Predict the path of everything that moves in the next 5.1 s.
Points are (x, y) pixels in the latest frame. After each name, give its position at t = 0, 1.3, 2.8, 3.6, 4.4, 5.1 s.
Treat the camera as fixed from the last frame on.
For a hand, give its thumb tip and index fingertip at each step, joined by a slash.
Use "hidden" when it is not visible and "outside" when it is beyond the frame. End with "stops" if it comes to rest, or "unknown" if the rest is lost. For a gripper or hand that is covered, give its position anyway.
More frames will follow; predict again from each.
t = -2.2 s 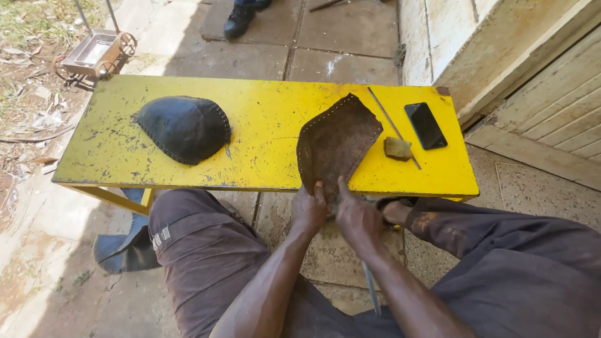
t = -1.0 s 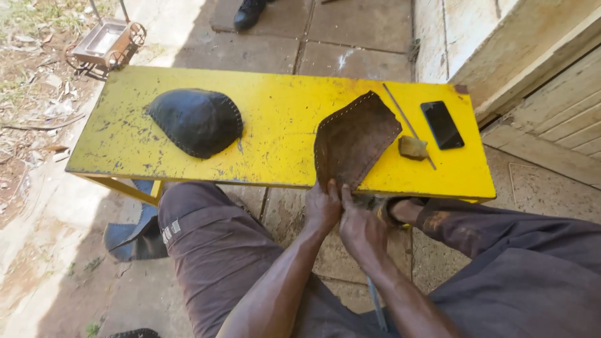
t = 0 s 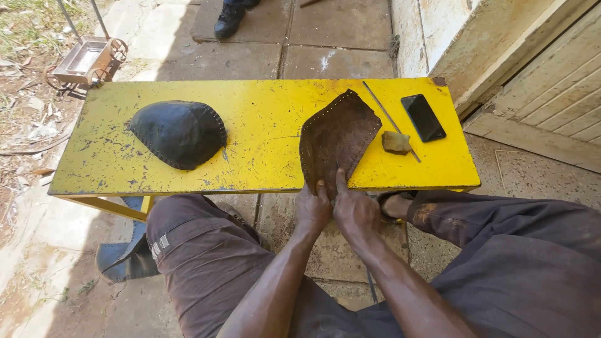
hacksaw blade: (360, 239) (356, 246) (370, 219) (362, 220) (367, 233) (376, 223)
left hand: (325, 183)/(325, 185) (329, 186)/(331, 189) (326, 178)/(314, 159) (325, 178)/(311, 161) stops
right hand: (343, 197)/(343, 173) (344, 202)/(338, 188) (359, 176)/(352, 156) (351, 179)/(345, 160) (350, 188)/(341, 171) (358, 179)/(346, 158)

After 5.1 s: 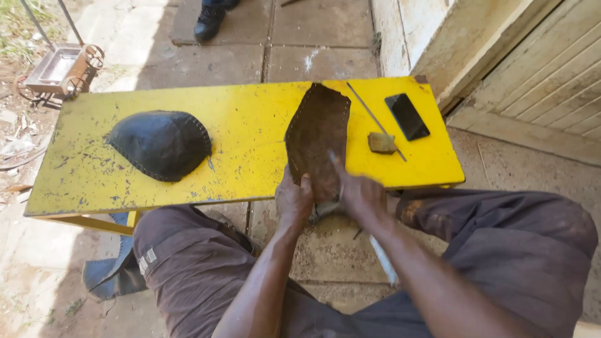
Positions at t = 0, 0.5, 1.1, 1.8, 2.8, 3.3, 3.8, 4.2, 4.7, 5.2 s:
brown leather piece with punched edge holes: (317, 139) (318, 139) (320, 139) (323, 156) (265, 152) (272, 149) (286, 145) (274, 146) (295, 143) (297, 143)
hacksaw blade: (365, 223) (358, 252) (361, 256) (398, 199) (386, 216) (357, 212) (346, 216) (341, 209) (342, 215) (396, 165)
left hand: (309, 176)/(295, 162) (308, 175)/(293, 162) (305, 180)/(294, 168) (292, 189)/(302, 168) (263, 189)/(255, 182) (261, 188)/(255, 184) (270, 182)/(265, 172) (262, 183)/(256, 175) (269, 178)/(261, 175) (270, 179)/(262, 172)
right hand: (345, 181)/(333, 161) (337, 208)/(331, 191) (338, 210)/(327, 189) (417, 160)/(417, 143) (394, 175)/(391, 152) (354, 172)/(347, 159) (340, 174)/(333, 173) (334, 189)/(331, 168) (324, 204)/(321, 208) (360, 143)/(374, 133)

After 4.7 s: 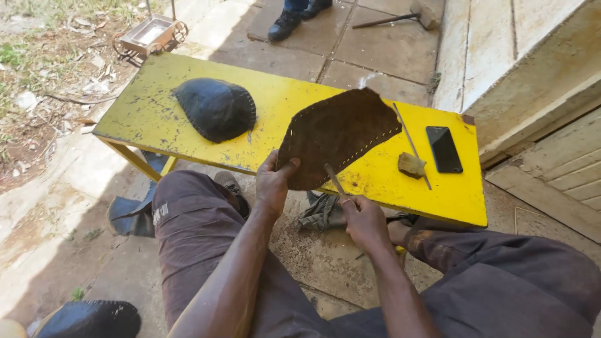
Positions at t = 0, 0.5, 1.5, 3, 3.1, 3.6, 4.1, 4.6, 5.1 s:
brown leather piece with punched edge holes: (336, 134) (339, 134) (373, 133) (331, 144) (332, 143) (336, 139) (326, 145) stops
hacksaw blade: (359, 217) (426, 178) (446, 172) (399, 187) (399, 185) (401, 188) (394, 191) stops
left hand: (303, 159)/(297, 154) (304, 159)/(299, 152) (297, 165)/(303, 150) (278, 155)/(292, 161) (273, 155)/(293, 161) (305, 164)/(300, 157) (311, 160)/(304, 158) (312, 171)/(308, 161) (306, 161)/(307, 157)
right hand: (345, 200)/(341, 204) (398, 147)/(413, 144) (432, 147)/(435, 137) (381, 175)/(381, 172) (383, 176)/(383, 173) (382, 174)/(385, 174) (375, 180)/(377, 177) (374, 181)/(377, 179) (375, 175)/(378, 173)

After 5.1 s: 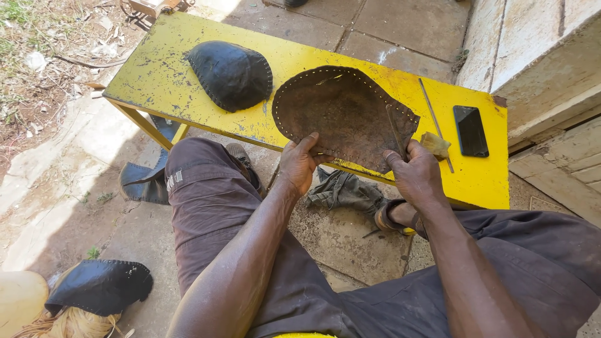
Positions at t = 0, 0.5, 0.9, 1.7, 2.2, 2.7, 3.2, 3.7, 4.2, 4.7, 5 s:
hacksaw blade: (409, 169) (416, 177) (417, 167) (419, 174) (417, 168) (429, 156) (424, 163) (423, 166) (421, 167) stops
left hand: (317, 137)/(318, 133) (333, 151)/(331, 156) (333, 152)/(334, 158) (335, 152)/(334, 144) (336, 150)/(336, 146) (335, 156)/(335, 157) (322, 133)/(336, 146) (323, 146)/(327, 143) (331, 149)/(330, 137) stops
right hand: (389, 155)/(392, 153) (401, 137)/(396, 142) (400, 137)/(401, 138) (407, 142)/(403, 138) (401, 147)/(402, 137) (411, 145)/(410, 108) (394, 149)/(390, 136) (406, 153)/(398, 137) (400, 155)/(400, 143) (392, 158)/(392, 148) (394, 154)/(394, 145)

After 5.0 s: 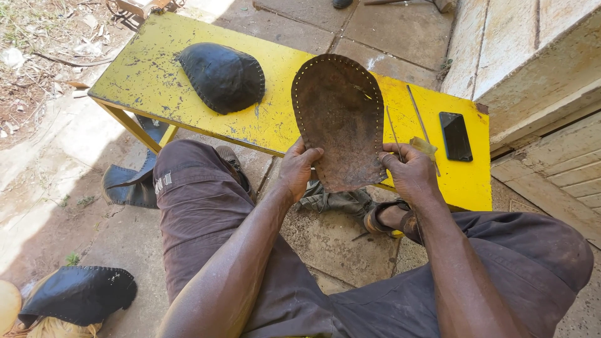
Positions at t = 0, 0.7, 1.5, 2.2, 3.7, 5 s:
brown leather piece with punched edge holes: (340, 121) (346, 112) (377, 96) (382, 94) (388, 90) (377, 98)
left hand: (320, 153)/(322, 137) (331, 154)/(328, 132) (340, 157)/(342, 159) (348, 168)/(351, 169) (344, 165)/(344, 166) (329, 152)/(330, 144)
right hand: (384, 157)/(384, 148) (383, 152)/(384, 146) (391, 139)/(392, 147) (395, 141)/(396, 149) (401, 136)/(399, 141) (397, 141)/(396, 147)

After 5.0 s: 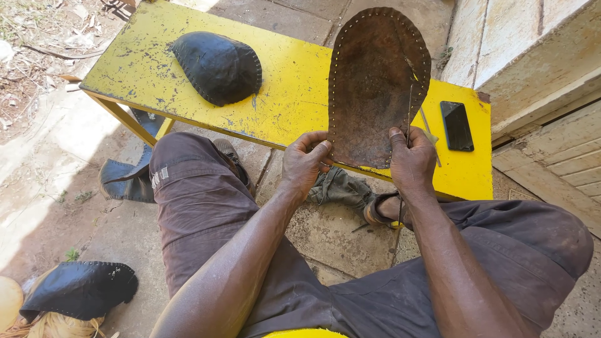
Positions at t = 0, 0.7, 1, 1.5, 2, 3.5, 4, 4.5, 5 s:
brown leather piece with punched edge holes: (377, 87) (375, 88) (375, 88) (374, 90) (367, 92) (336, 106) (324, 104) stops
hacksaw blade: (406, 158) (406, 157) (406, 157) (406, 158) (402, 157) (395, 164) (395, 169) (379, 191) (370, 192)
left hand: (328, 144)/(329, 136) (329, 144)/(324, 137) (328, 146)/(326, 137) (329, 146)/(325, 141) (321, 139)/(324, 141) (341, 146)/(339, 151) (314, 140)/(317, 144) (321, 143)/(320, 147) (330, 156)/(322, 147)
right hand: (398, 132)/(396, 138) (398, 132)/(396, 139) (398, 132)/(396, 139) (396, 130)/(395, 135) (390, 132)/(388, 135) (369, 141)/(371, 139) (382, 152)/(378, 144) (369, 172)/(364, 160) (360, 171)/(356, 154)

